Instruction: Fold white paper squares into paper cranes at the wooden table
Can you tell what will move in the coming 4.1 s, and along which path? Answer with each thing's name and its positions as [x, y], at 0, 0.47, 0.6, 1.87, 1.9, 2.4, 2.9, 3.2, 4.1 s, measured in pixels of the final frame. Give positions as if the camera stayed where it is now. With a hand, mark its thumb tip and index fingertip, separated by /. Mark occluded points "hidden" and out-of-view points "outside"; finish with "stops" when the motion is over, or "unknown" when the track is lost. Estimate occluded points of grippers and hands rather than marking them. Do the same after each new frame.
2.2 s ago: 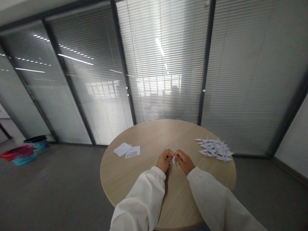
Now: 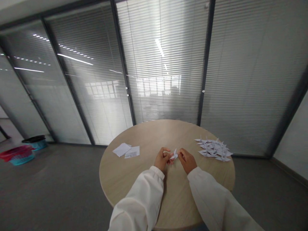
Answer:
white paper crane: [174, 155] [195, 154] [204, 154] hidden hidden hidden hidden hidden hidden
left hand: [174, 153]/[169, 152] [167, 153]/[163, 156] [164, 154]/[160, 157] [160, 154]/[161, 157] [160, 154]/[162, 156] [168, 158]/[163, 150] unknown
right hand: [179, 153]/[179, 157] [200, 154]/[201, 157] [209, 155]/[209, 159] [187, 157]/[189, 161] [185, 157]/[186, 161] [173, 160]/[173, 151] unknown

